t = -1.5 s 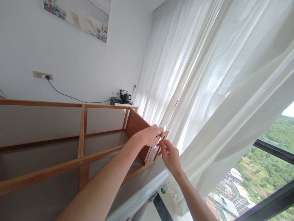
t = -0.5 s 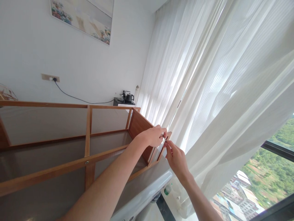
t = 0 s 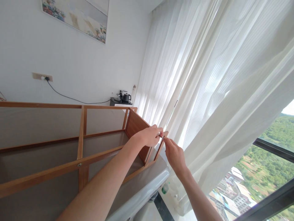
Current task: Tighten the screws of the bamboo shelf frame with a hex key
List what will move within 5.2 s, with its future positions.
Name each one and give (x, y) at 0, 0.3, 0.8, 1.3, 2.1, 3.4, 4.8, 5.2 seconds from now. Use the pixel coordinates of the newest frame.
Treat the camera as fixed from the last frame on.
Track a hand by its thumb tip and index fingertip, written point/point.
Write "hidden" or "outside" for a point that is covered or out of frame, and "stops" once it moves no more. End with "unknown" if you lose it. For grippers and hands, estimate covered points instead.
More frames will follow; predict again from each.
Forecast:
right hand: (169, 144)/(163, 141) (170, 144)/(163, 139) (161, 142)/(159, 147) (161, 143)/(159, 147) (163, 143)/(159, 144) (159, 141)/(157, 146) (161, 143)/(159, 144) (164, 145)/(160, 143)

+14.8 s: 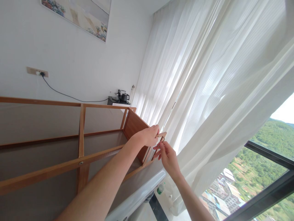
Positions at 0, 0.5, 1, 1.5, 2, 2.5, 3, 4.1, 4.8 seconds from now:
right hand: (160, 142)/(158, 148) (162, 144)/(160, 149) (163, 145)/(160, 148) (163, 145)/(160, 148) (160, 143)/(159, 149) (158, 143)/(157, 149) (155, 144)/(154, 148) (155, 144)/(151, 148) (158, 144)/(156, 149)

